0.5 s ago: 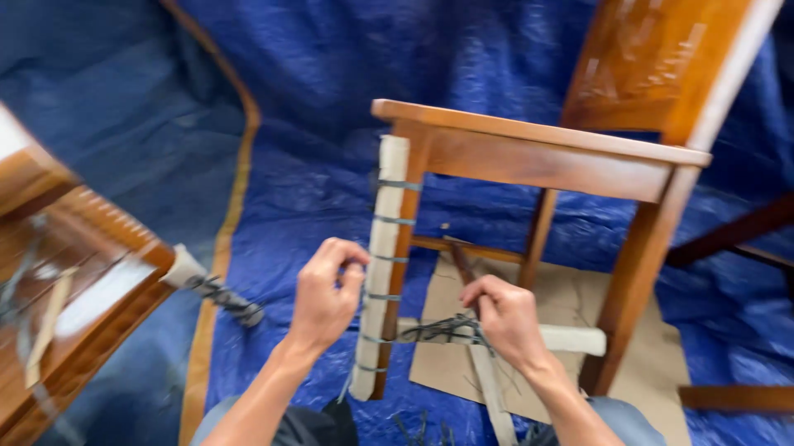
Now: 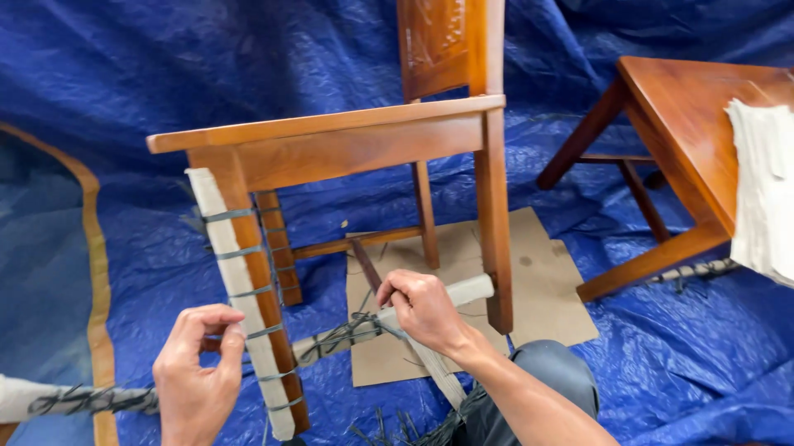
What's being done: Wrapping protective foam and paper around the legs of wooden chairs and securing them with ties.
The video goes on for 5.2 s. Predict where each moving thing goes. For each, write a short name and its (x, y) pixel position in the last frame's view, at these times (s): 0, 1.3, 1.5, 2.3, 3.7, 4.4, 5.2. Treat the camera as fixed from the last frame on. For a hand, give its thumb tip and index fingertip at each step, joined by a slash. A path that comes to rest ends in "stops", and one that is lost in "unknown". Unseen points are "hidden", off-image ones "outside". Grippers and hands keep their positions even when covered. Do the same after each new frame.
bundle of dark gray ties: (424, 434) (424, 434) (424, 434) (402, 381) (401, 342) (400, 386) (393, 379)
single gray tie strip: hidden hidden hidden hidden hidden (278, 276) (361, 285)
left hand: (236, 326)/(236, 317) (267, 310)/(267, 305) (270, 308)/(272, 302) (280, 288)/(285, 285) (313, 337)/(311, 329) (191, 288)/(199, 284) (373, 299)/(373, 288)
right hand: (396, 291)/(385, 298) (445, 302)/(434, 307) (444, 304)/(434, 308) (415, 348)/(411, 346) (415, 356)/(405, 350) (400, 382)/(399, 355) (401, 227)/(403, 225)

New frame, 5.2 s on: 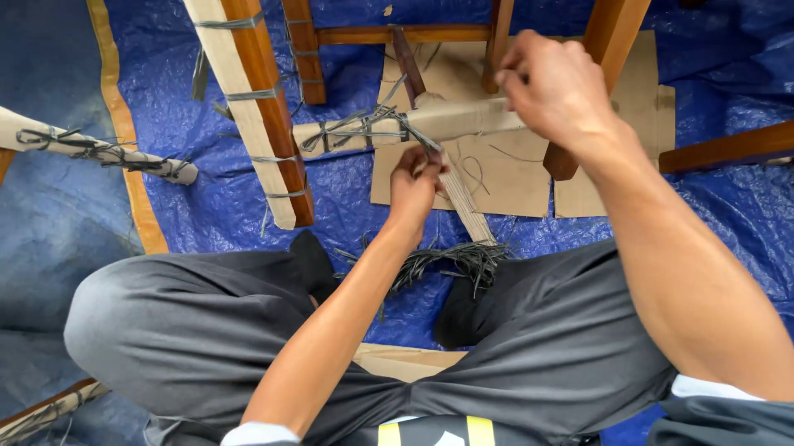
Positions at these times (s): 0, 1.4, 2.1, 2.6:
single gray tie strip: (429, 144) (470, 131) (476, 116) (462, 98)
left hand: (438, 166)/(440, 154) (460, 156)/(459, 145) (465, 88)/(456, 90) (485, 62)/(476, 83)
right hand: (506, 71)/(507, 70) (481, 162)/(481, 161) (454, 98)/(458, 96) (452, 146)/(456, 143)

